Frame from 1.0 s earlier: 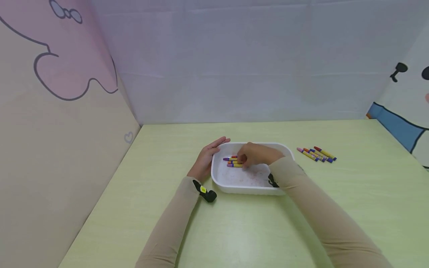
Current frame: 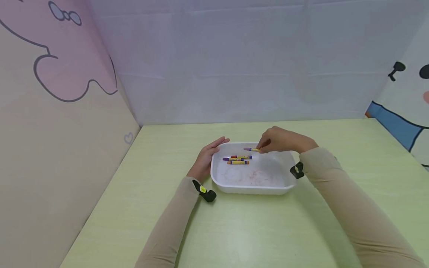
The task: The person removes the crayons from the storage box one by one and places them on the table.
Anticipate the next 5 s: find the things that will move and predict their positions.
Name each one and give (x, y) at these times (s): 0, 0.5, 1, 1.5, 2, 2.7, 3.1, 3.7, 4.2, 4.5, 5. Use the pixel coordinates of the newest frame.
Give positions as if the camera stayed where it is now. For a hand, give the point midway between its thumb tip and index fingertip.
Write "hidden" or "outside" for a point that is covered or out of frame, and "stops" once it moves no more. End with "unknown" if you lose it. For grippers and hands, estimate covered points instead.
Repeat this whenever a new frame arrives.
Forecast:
lilac crayon with yellow wrapper: (254, 150) (286, 134) (318, 141) (326, 149) (329, 152) stops
orange crayon with yellow wrapper: (238, 162) (238, 162) (238, 162) (238, 162) (238, 162) (238, 162) (238, 162) (238, 162) (237, 163) (238, 165) (250, 156)
right hand: (258, 152) (291, 138) (320, 143) (330, 151) (331, 147) (287, 131) (258, 140) (240, 161) (240, 166) (241, 166) (254, 157)

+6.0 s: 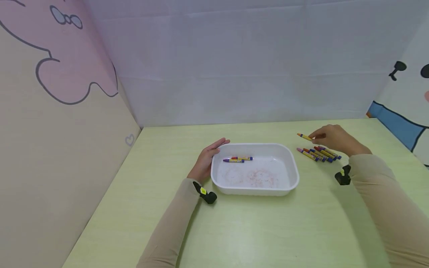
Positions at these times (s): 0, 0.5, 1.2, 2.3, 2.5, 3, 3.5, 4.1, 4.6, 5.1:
orange crayon with yellow wrapper: (306, 137) (326, 144) (333, 151) stops
dark purple crayon with yellow wrapper: (233, 161) (233, 161) (233, 161) (233, 161) (233, 161) (233, 161) (232, 162) (232, 164) (237, 159) (261, 145)
right hand: (310, 140) (332, 146) (339, 150) (263, 140) (249, 148) (236, 159) (234, 163) (234, 164) (239, 161) (265, 147)

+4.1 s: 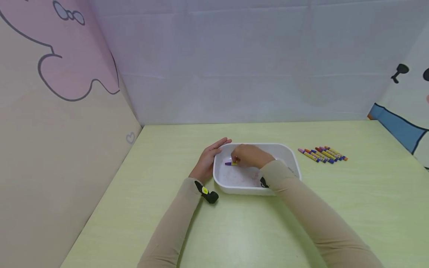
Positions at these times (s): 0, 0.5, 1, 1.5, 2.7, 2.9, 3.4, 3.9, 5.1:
dark purple crayon with yellow wrapper: (234, 164) (239, 159) (264, 145) (292, 140) (339, 151) stops
right hand: (236, 164) (241, 161) (267, 147) (294, 142) (345, 152) (346, 153) (330, 140) (284, 130) (244, 161)

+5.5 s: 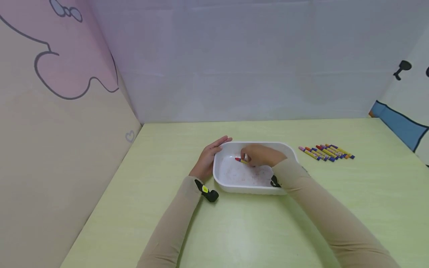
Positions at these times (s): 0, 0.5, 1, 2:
red crayon with yellow wrapper: (244, 162) (250, 159) (272, 146) (311, 152)
right hand: (245, 162) (252, 160) (275, 149) (310, 156)

